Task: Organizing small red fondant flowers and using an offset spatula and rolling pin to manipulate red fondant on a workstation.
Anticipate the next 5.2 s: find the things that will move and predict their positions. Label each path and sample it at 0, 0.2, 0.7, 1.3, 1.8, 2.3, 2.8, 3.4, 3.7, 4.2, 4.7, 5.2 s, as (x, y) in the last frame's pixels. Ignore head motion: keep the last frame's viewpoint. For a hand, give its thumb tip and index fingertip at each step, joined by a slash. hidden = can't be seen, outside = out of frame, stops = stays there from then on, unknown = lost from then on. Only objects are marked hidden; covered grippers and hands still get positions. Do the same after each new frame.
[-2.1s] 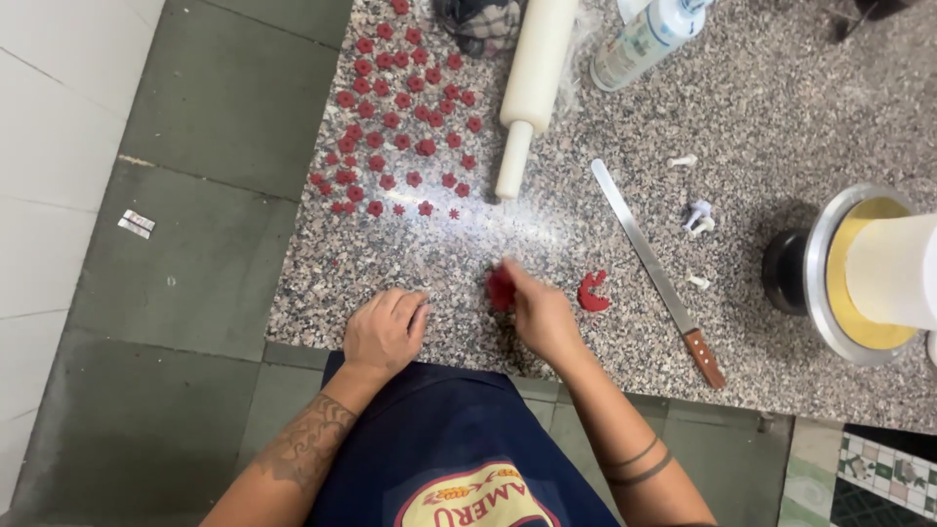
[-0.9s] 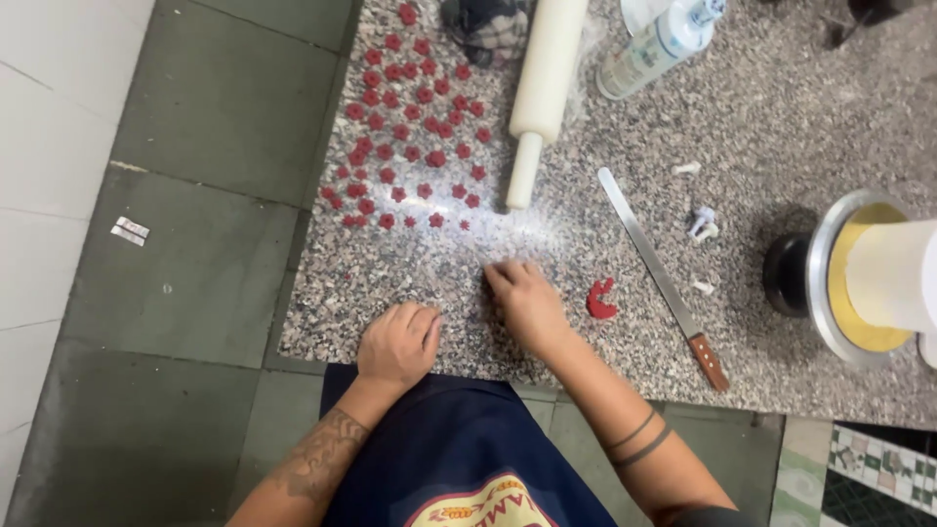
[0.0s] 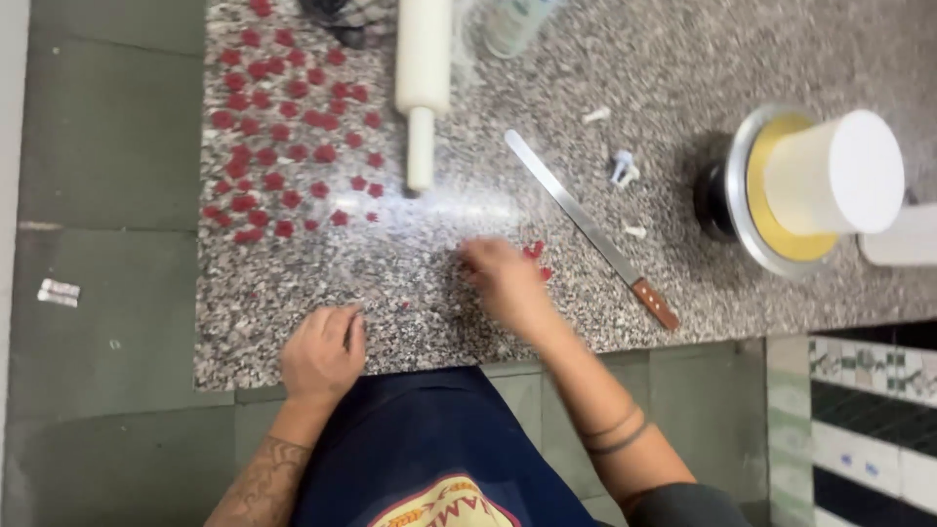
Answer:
lump of red fondant: (468, 268) (449, 276) (505, 256) (545, 290) (444, 285) (345, 355) (308, 301) (375, 327) (405, 339) (453, 358) (441, 335) (448, 331)
crescent-shaped red fondant scrap: (539, 263) (539, 263) (539, 263) (539, 263) (539, 263) (539, 263) (539, 263) (539, 263) (539, 263) (539, 263) (533, 272) (500, 307)
pale blue plunger cutter: (510, 301) (510, 301) (510, 301) (510, 301) (510, 301) (510, 301) (510, 301) (510, 301) (515, 294) (681, 244) (786, 236) (786, 236)
left hand: (363, 319)/(359, 310) (366, 316)/(362, 307) (369, 322)/(367, 313) (369, 320)/(364, 309) (260, 332)/(249, 322) (204, 382)/(200, 373) (108, 378)/(97, 368) (312, 292)/(335, 336) (403, 335)/(423, 369) (448, 329)/(464, 331) (448, 313)/(452, 311) (452, 309)/(462, 302)
right hand: (472, 279)/(465, 244) (447, 289)/(436, 277) (524, 269)/(501, 259) (550, 291)/(541, 281) (454, 283)/(435, 276) (353, 362)/(337, 357) (313, 300)/(299, 291) (462, 330)/(445, 313) (500, 318)/(489, 303) (634, 255)/(640, 242) (524, 289)/(531, 276) (509, 316)/(508, 307)

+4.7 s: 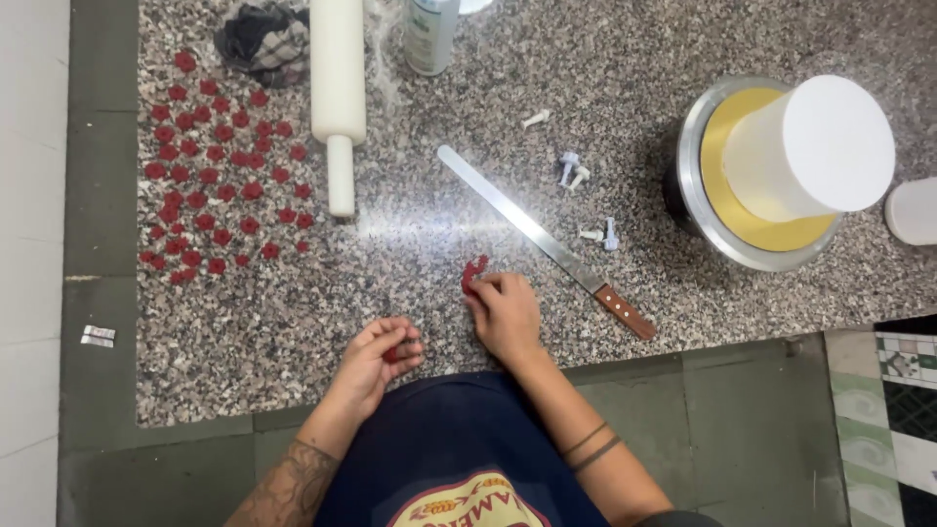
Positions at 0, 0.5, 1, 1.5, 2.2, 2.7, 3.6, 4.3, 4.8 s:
long metal spatula with wooden handle: (546, 242) (546, 242) (553, 240) (511, 265) (439, 301) stops
lump of red fondant: (391, 353) (393, 348) (390, 349) (386, 351) (394, 365) (397, 359) hidden hidden (429, 320)
crescent-shaped red fondant scrap: (473, 280) (429, 321) hidden hidden hidden hidden hidden hidden hidden
left hand: (396, 330)/(402, 327) (394, 326)/(409, 317) (392, 313)/(399, 335) (372, 315)/(384, 332) (397, 328)/(402, 335) (397, 324)/(404, 330) (432, 313)/(487, 325) (392, 320)/(415, 328) (384, 306)/(411, 305)
right hand: (467, 298)/(472, 284) (441, 328)/(439, 320) (558, 269)/(577, 244) (539, 310)/(543, 296) (492, 273)/(475, 253) (485, 276)/(478, 271) (474, 293)/(472, 316) (476, 318)/(469, 310) (439, 351)/(435, 311)

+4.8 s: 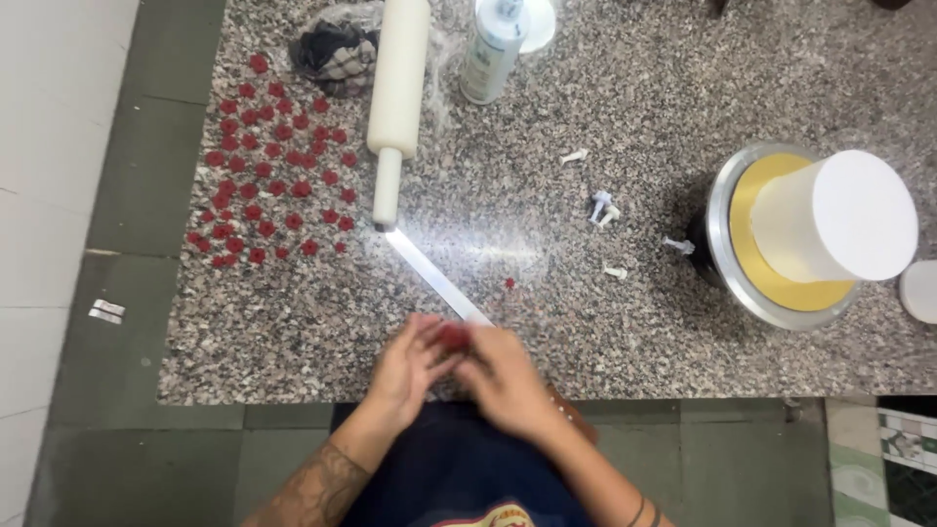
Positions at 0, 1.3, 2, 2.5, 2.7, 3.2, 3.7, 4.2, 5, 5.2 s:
long metal spatula with wooden handle: (471, 312) (567, 371) (533, 364) (478, 376) (458, 348) (421, 341) (432, 349) (463, 318) (550, 331) (581, 317)
lump of red fondant: (452, 338) hidden hidden hidden hidden hidden hidden hidden hidden (365, 379)
small red fondant flower: (509, 284) (509, 284) (509, 284) (394, 303) (361, 282) (290, 310) (294, 308) (217, 277) hidden hidden
left hand: (409, 320)/(433, 322) (446, 321)/(454, 339) (385, 330)/(400, 333) (380, 341)/(374, 322) (334, 336)/(331, 325) (304, 318)/(287, 307) (313, 309)/(312, 306) (230, 273)/(233, 274) (318, 350)/(328, 393) (348, 342)/(366, 366)
right hand: (461, 370)/(461, 330) (587, 427)/(590, 393) (559, 413)/(556, 380) (512, 412)/(504, 380) (493, 388)/(484, 358) (470, 378)/(459, 348) (473, 381)/(457, 349) (498, 358)/(490, 329) (566, 355)/(563, 330) (589, 336)/(592, 314)

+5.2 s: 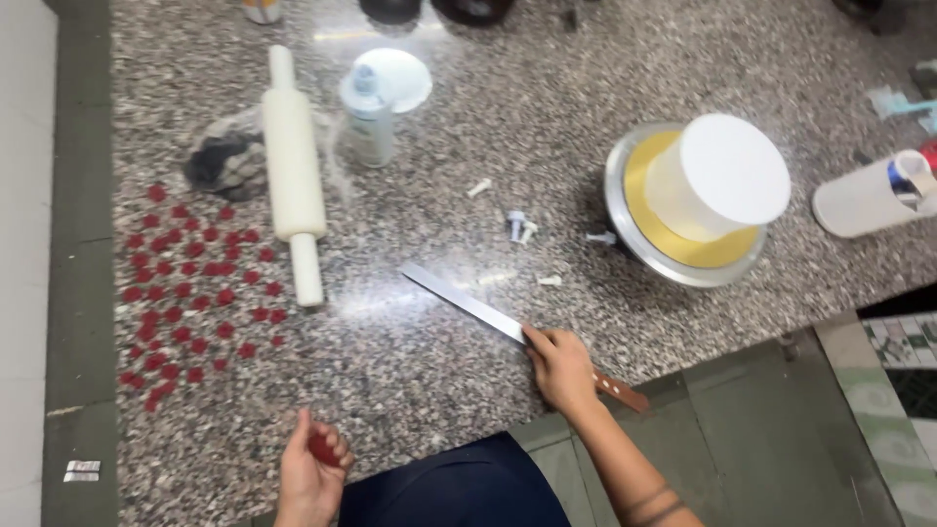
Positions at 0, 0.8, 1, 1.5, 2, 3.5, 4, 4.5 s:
long metal spatula with wooden handle: (520, 334) (517, 312) stops
lump of red fondant: (322, 448) hidden hidden hidden hidden (524, 388) hidden hidden
pale blue plunger cutter: (602, 239) (577, 223) (523, 187) (465, 167) stops
small white plunger cutter: (549, 280) (549, 280) (551, 278) (555, 273) (561, 267) (546, 250) stops
left hand: (299, 415)/(320, 434) (361, 418)/(361, 424) (379, 416)/(373, 420) (385, 397)/(380, 407) (344, 379)/(356, 382) (423, 344)/(378, 301) (436, 382)/(398, 336) (271, 450)/(202, 442)
right hand: (530, 351)/(526, 328) (579, 232)/(574, 222) (511, 198)/(513, 188) (524, 211)/(534, 188) (556, 281)/(575, 251) (509, 379)/(522, 361) (490, 379)/(501, 346) (426, 352)/(424, 327)

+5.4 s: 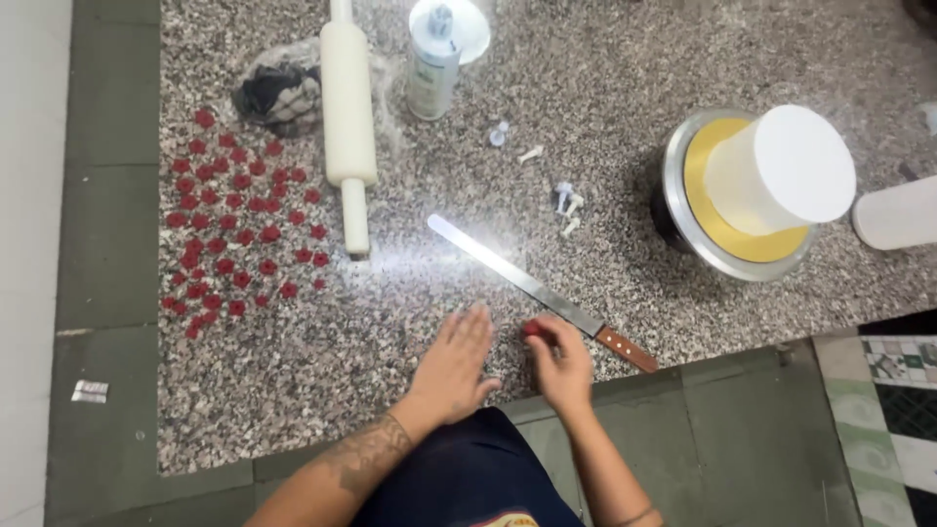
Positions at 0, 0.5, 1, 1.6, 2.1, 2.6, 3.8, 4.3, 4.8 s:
lump of red fondant: (533, 329) (494, 286) (491, 283) (480, 297) (540, 308) (632, 381) hidden hidden hidden
left hand: (497, 380)/(482, 319) (386, 354)/(336, 320) (359, 374)/(307, 344) (365, 407)/(334, 359) (268, 394)/(193, 381) (537, 346)/(512, 294) (437, 407)/(411, 363) (364, 338)/(367, 378) (408, 358)/(431, 371)
right hand: (529, 337)/(536, 321) (500, 293)/(493, 287) (499, 283)/(493, 276) (485, 294)/(479, 284) (553, 305)/(546, 299) (662, 364)/(630, 366) (465, 346)/(412, 364) (435, 361)/(417, 360) (483, 336)/(467, 356)

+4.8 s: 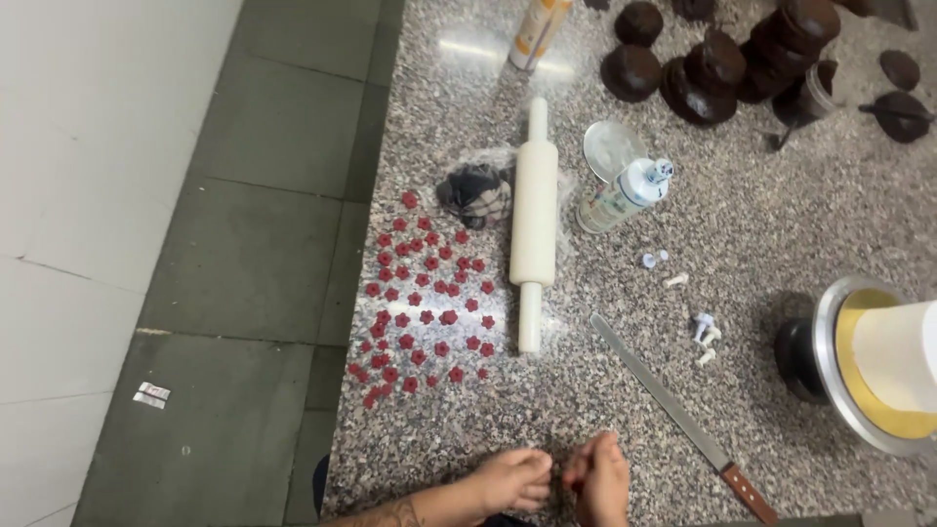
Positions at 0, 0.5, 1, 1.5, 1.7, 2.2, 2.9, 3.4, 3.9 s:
long metal spatula with wooden handle: (684, 420) (684, 420) (684, 420) (691, 420) (711, 411) (756, 375) (750, 387) stops
lump of red fondant: hidden hidden hidden (559, 461) (587, 476) (610, 485) (685, 443) (700, 448) (690, 445)
left hand: (542, 449)/(553, 462) (519, 435)/(523, 414) (465, 398)/(454, 441) (560, 436)/(568, 443) (581, 434)/(598, 459) (595, 444)/(609, 475) (623, 462)/(602, 405) (685, 451)/(679, 382) (521, 477)/(486, 432)
right hand: (602, 435)/(582, 451) (569, 415)/(508, 395) (598, 446)/(574, 436) (699, 453)/(701, 446) (723, 459)/(723, 452) (761, 417)/(771, 404) (696, 425)/(679, 430) (720, 434)/(694, 430) (710, 426)/(690, 424)

